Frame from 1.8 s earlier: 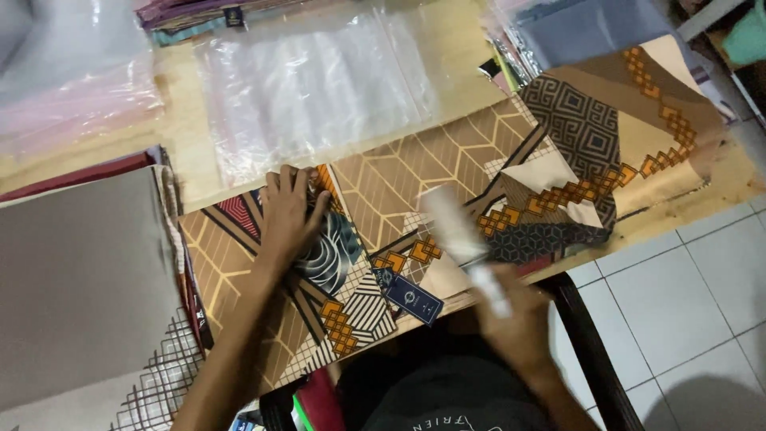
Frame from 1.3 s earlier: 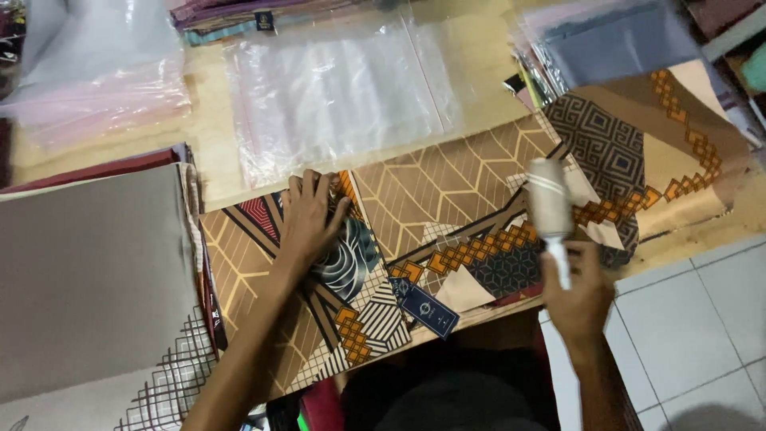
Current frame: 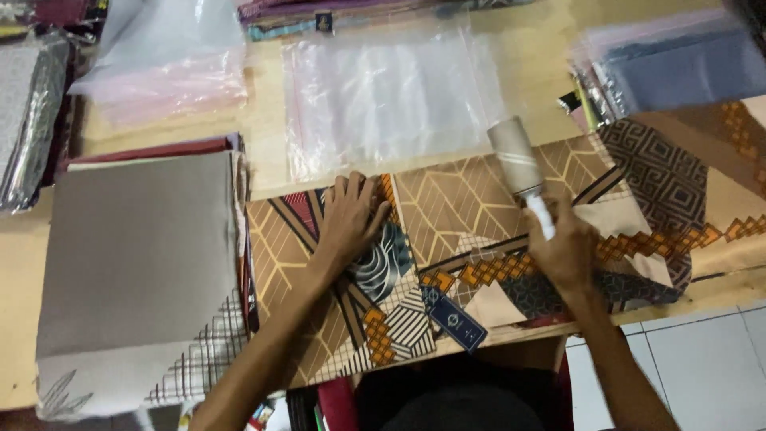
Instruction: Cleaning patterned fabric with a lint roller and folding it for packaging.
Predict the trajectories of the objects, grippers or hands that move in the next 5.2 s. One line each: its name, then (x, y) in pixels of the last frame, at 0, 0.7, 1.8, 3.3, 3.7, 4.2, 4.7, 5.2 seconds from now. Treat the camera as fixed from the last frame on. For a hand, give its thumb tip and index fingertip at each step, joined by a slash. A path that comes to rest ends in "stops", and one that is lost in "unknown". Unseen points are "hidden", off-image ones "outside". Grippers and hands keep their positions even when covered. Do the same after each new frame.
white lint roller: (521, 170) (379, 157) (426, 269) (184, 189) (116, 158) (206, 87) (362, 60) (441, 75)
brown and orange patterned fabric: (509, 233) (509, 233) (509, 233) (471, 257) (441, 283) (454, 293) (507, 289) (540, 251)
left hand: (388, 203)/(377, 185) (447, 368)/(450, 312) (354, 268)/(341, 238) (241, 379)/(245, 375) (172, 401)/(188, 381) (269, 394)/(262, 390) (392, 381)/(388, 378) (507, 336)/(516, 329)
right hand: (523, 213)/(542, 205) (419, 169)/(413, 152) (457, 261)/(458, 237) (230, 196)/(220, 189) (181, 176)/(173, 167) (203, 136)/(207, 111) (334, 86)/(335, 54) (457, 137)/(460, 137)

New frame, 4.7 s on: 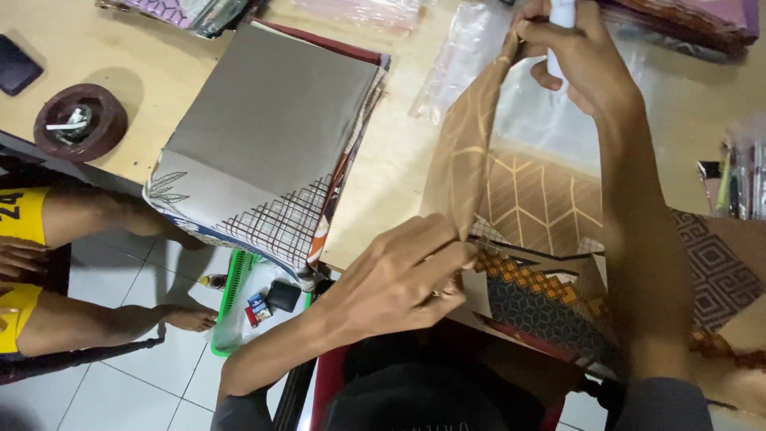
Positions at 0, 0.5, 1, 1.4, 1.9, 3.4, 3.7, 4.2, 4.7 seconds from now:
white lint roller: (560, 14) (609, 71) (588, 133) (584, 134) (580, 138) (421, 178) (407, 167) (345, 135) (523, 184)
brown and orange patterned fabric: (580, 269) (613, 276) (612, 275) (610, 268) (605, 268) (594, 270) (588, 265) (538, 254) (548, 260)
left hand: (459, 272)/(461, 264) (551, 317)/(565, 312) (550, 320)/(580, 328) (560, 336)/(582, 338) (561, 337)/(580, 337) (443, 246)/(428, 222) (430, 241)/(424, 218) (363, 220)/(359, 198) (352, 259)/(361, 254)
right hand: (522, 28)/(539, 0) (588, 137)/(591, 139) (584, 185)/(589, 180) (582, 184)/(591, 182) (582, 181)/(592, 181) (458, 166)/(458, 163) (442, 160)/(437, 154) (387, 137)/(381, 133) (526, 211)/(545, 239)

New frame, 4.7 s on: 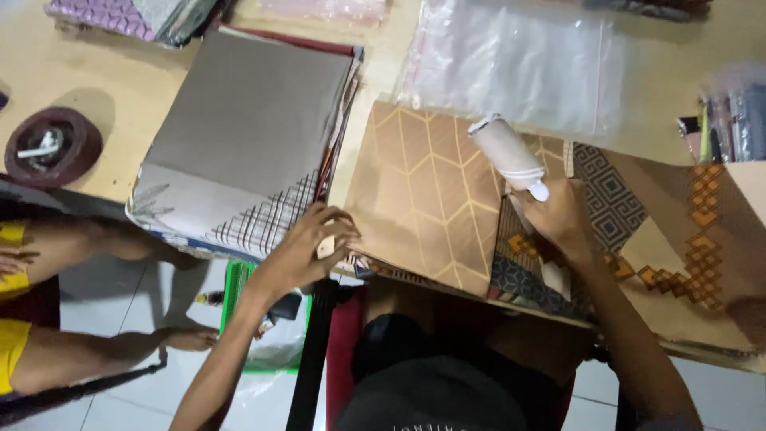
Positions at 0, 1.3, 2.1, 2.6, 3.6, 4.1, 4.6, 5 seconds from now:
white lint roller: (511, 158) (489, 183) (373, 154) (372, 159) (508, 132) (522, 142) (489, 220) (473, 316)
left hand: (350, 251)/(358, 245) (340, 262)/(349, 263) (407, 287)/(427, 245) (408, 293)/(427, 247) (415, 159)/(405, 118) (419, 161)/(411, 119) (499, 178)/(523, 161) (498, 180)/(522, 156)
right hand: (517, 185)/(539, 209) (506, 215)/(516, 234) (403, 169)/(405, 158) (405, 177)/(402, 160) (493, 179)/(481, 175) (539, 210)/(539, 195) (528, 238)/(525, 221) (523, 320)/(511, 304)

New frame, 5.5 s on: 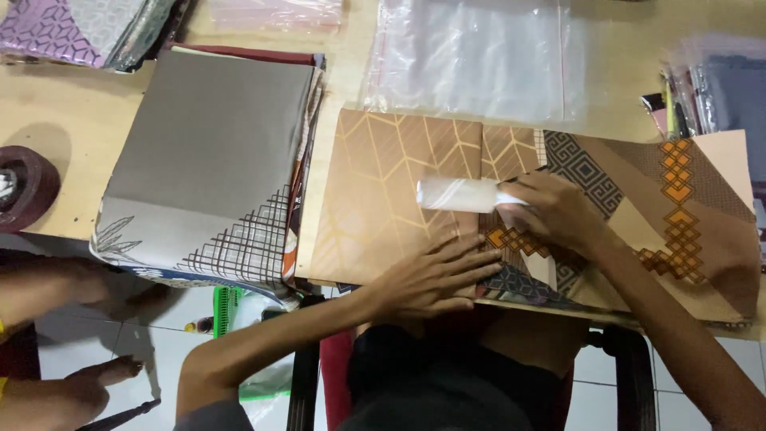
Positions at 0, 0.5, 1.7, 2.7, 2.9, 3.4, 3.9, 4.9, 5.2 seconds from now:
white lint roller: (467, 195) (469, 121) (433, 247) (358, 105) (368, 100) (358, 218) (371, 299) (481, 289) (626, 320)
left hand: (474, 309)/(500, 267) (472, 308)/(498, 273) (413, 159)/(429, 132) (381, 272)/(393, 233) (358, 187)/(371, 175) (371, 138)/(382, 125) (340, 184)/(368, 173) (448, 272)/(456, 222) (449, 271)/(460, 222)
right hand: (506, 210)/(503, 192) (497, 138)/(497, 123) (472, 255)/(471, 238) (390, 123)/(389, 110) (400, 127)/(402, 114) (398, 232)/(389, 218) (399, 343)/(401, 336) (476, 328)/(465, 328) (613, 355)/(595, 352)

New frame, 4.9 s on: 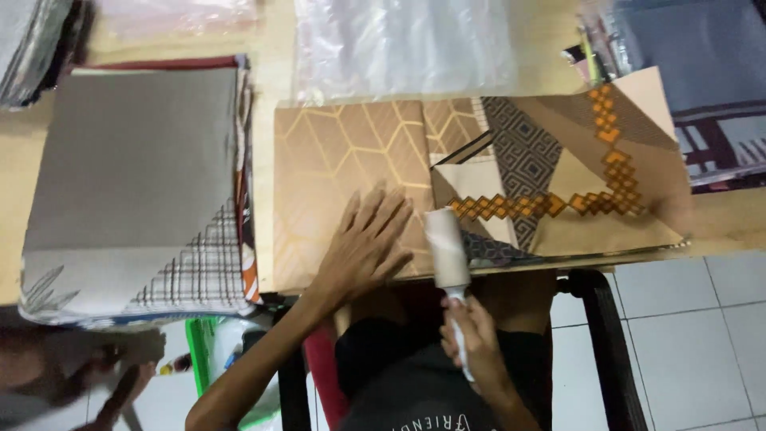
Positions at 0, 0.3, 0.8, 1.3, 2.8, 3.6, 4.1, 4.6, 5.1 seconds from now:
white lint roller: (450, 263) (586, 264) (736, 153) (761, 145) (460, 207) (459, 241) (527, 238) (558, 224) (473, 131)
left hand: (414, 254)/(412, 203) (415, 253)/(416, 202) (473, 199)/(489, 154) (529, 167)/(540, 120) (430, 177)/(420, 120) (426, 179)/(416, 118) (424, 181)/(415, 120) (427, 176)/(415, 118) (413, 166)/(401, 108)
right hand: (452, 302)/(442, 305) (580, 299)/(564, 300) (676, 194)/(697, 208) (707, 193)/(731, 202) (476, 245)/(482, 234) (468, 288)/(463, 280) (517, 298)/(503, 291) (557, 279)/(536, 270) (485, 181)/(475, 175)

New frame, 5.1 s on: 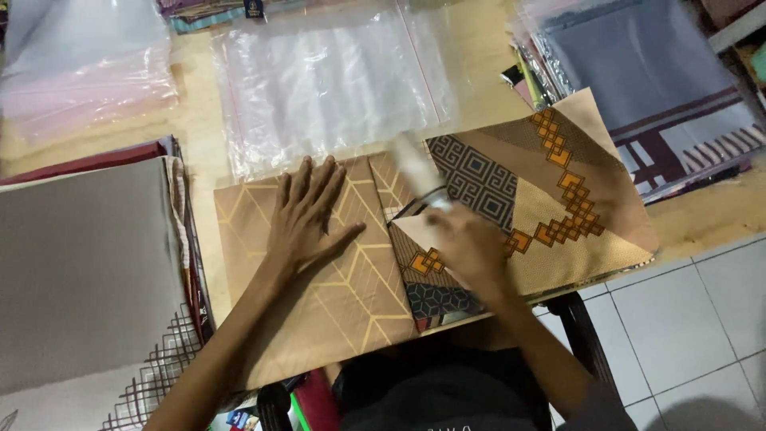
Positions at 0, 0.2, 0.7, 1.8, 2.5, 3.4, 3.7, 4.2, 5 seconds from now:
white lint roller: (424, 178) (533, 150) (454, 167) (401, 255) (433, 257) (426, 285) (483, 276) (456, 291) (428, 181)
left hand: (367, 230)/(345, 170) (367, 228)/(344, 167) (369, 228)/(346, 166) (375, 250)/(361, 189) (372, 254)/(360, 191) (401, 312)/(403, 291) (399, 318)/(390, 265) (401, 319)/(392, 265) (381, 227)/(355, 171)
right hand: (444, 229)/(433, 223) (531, 193)/(520, 190) (459, 217)/(453, 213) (416, 312)/(406, 298) (444, 316)/(434, 302) (427, 349)/(421, 340) (479, 333)/(473, 319) (459, 349)/(449, 340) (447, 234)/(430, 229)

